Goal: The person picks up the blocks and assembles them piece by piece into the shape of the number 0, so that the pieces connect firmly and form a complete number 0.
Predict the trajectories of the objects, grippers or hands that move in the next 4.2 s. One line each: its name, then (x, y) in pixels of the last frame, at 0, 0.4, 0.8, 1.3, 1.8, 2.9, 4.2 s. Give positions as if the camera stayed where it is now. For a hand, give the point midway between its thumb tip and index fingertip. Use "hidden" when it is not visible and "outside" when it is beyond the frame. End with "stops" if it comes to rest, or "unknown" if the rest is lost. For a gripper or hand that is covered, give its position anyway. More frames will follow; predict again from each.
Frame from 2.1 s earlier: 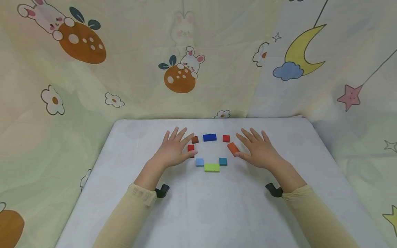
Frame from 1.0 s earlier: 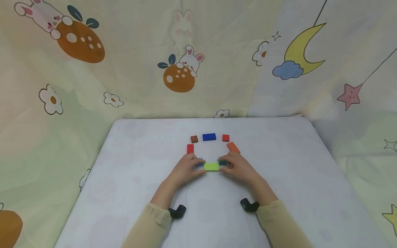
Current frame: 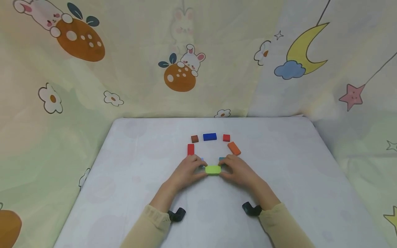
teal square block: (222, 160) (222, 160) (222, 160) (222, 160) (223, 161) (224, 168) (225, 168)
right hand: (220, 172) (221, 176) (222, 174) (225, 162) (225, 163) (226, 170) (226, 170)

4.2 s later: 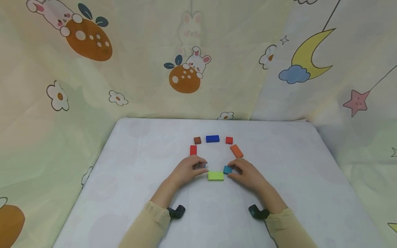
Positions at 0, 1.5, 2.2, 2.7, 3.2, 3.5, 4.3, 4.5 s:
right hand: (229, 172) (229, 172) (229, 172) (229, 172) (229, 171) (235, 163) (239, 151) (238, 152)

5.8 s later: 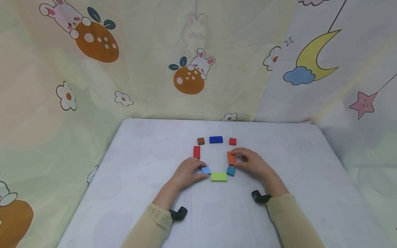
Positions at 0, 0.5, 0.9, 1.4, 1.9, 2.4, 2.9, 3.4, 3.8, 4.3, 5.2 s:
red rectangular block: (197, 152) (197, 152) (197, 152) (197, 152) (197, 152) (197, 152) (197, 152) (197, 152) (197, 153) (203, 157) (205, 159)
left hand: (209, 173) (209, 172) (209, 172) (209, 172) (209, 173) (208, 171) (202, 156) (197, 152) (198, 154) (204, 158) (206, 160)

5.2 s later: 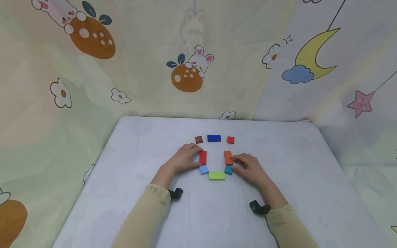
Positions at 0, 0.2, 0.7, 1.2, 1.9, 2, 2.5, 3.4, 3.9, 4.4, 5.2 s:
red square block: (231, 140) (231, 140) (231, 140) (231, 140) (231, 140) (231, 140) (231, 140) (230, 140) (231, 141) (226, 145) (225, 147)
right hand: (233, 164) (233, 164) (232, 164) (232, 164) (232, 163) (232, 163) (235, 158) (234, 140) (234, 141) (229, 145) (228, 146)

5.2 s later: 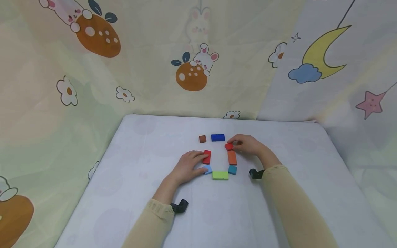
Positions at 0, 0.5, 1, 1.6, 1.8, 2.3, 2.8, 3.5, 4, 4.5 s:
right hand: (232, 146) (234, 144) (237, 150) (236, 153) stops

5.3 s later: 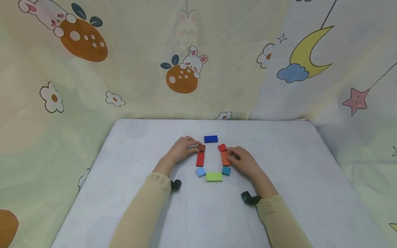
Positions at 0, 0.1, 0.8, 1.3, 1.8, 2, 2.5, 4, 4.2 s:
left hand: (201, 148) (201, 148) (200, 145) (202, 158) (200, 161) (200, 160) (202, 154) stops
right hand: (228, 154) (227, 154) (228, 154) (228, 154) (228, 154) (227, 154) (228, 155) (218, 135) (215, 137)

